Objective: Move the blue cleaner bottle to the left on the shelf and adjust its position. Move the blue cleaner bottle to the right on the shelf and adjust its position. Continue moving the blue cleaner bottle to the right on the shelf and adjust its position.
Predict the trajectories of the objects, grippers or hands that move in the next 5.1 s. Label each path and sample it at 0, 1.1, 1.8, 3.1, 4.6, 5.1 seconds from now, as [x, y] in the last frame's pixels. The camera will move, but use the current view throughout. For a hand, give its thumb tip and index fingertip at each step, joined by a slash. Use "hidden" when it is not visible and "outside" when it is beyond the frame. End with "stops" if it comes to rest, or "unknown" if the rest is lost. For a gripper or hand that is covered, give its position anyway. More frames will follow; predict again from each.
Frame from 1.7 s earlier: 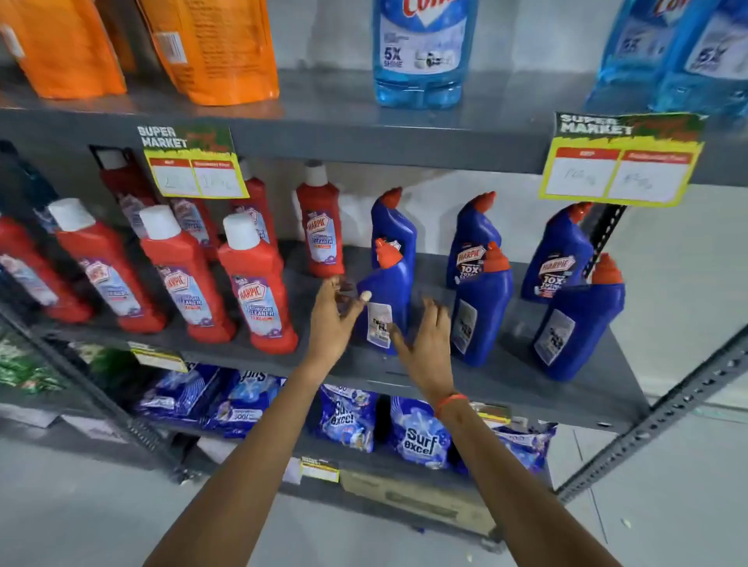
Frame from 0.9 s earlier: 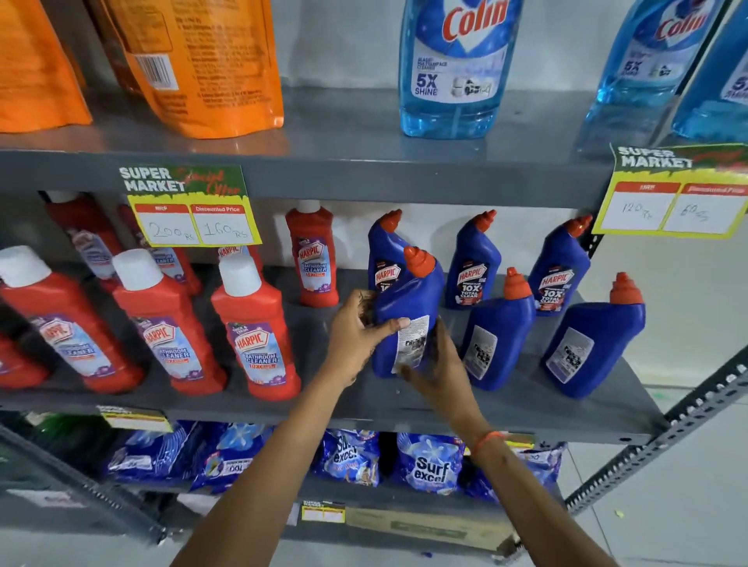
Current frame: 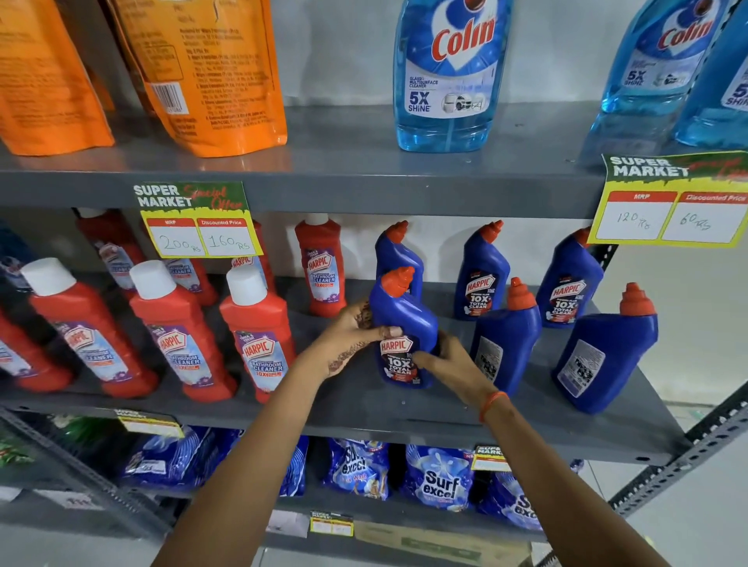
blue Harpic cleaner bottle: [604, 352] [604, 352] [604, 352] [604, 352] [611, 348] [616, 335]
left hand: [394, 337]/[397, 307] [446, 336]/[392, 275] [504, 344]/[508, 308] [532, 321]/[511, 297] [605, 347]/[606, 307] [643, 320]/[608, 295]
right hand: [410, 358]/[407, 334] [455, 363]/[464, 335] [498, 380]/[510, 362] [511, 368]/[514, 335] [589, 381]/[611, 366] [583, 374]/[638, 337]

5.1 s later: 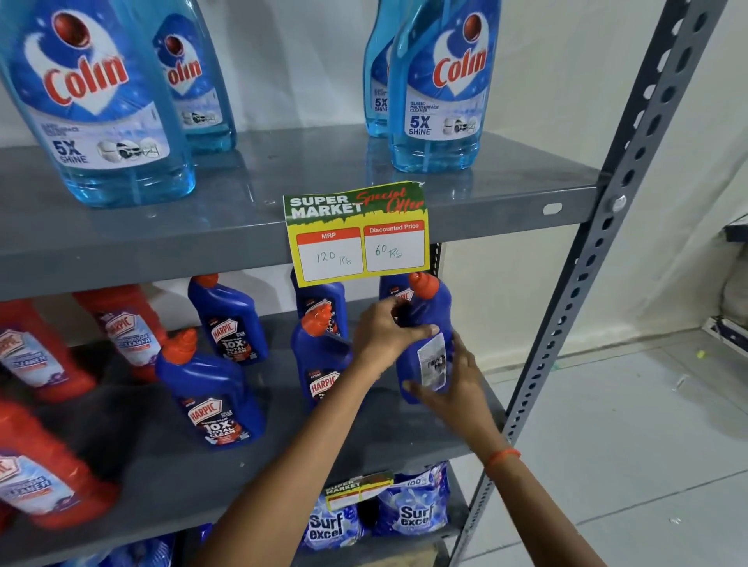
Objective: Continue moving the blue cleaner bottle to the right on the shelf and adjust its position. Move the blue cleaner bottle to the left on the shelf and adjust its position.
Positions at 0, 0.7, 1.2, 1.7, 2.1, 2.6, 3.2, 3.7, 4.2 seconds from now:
blue Harpic cleaner bottle: [321, 360] [321, 360] [321, 360] [321, 360] [321, 360] [321, 360] [321, 360] [332, 363] [340, 400]
blue Harpic cleaner bottle: [425, 341] [435, 353] [426, 349] [427, 350] [445, 372] stops
left hand: [438, 325]/[414, 305] [433, 325]/[430, 308] [437, 331]/[407, 315] [421, 393]/[410, 376] [436, 417]/[423, 398] [439, 419]/[423, 397] [367, 423]/[347, 407] [326, 409]/[308, 379] [330, 448]/[319, 422]
right hand: [405, 386]/[450, 336] [432, 389]/[435, 353] [441, 368]/[439, 339] [445, 385]/[440, 363] [458, 408]/[456, 391] [459, 411]/[455, 394] [404, 442]/[412, 422] [332, 408]/[353, 380] [345, 453]/[357, 406]

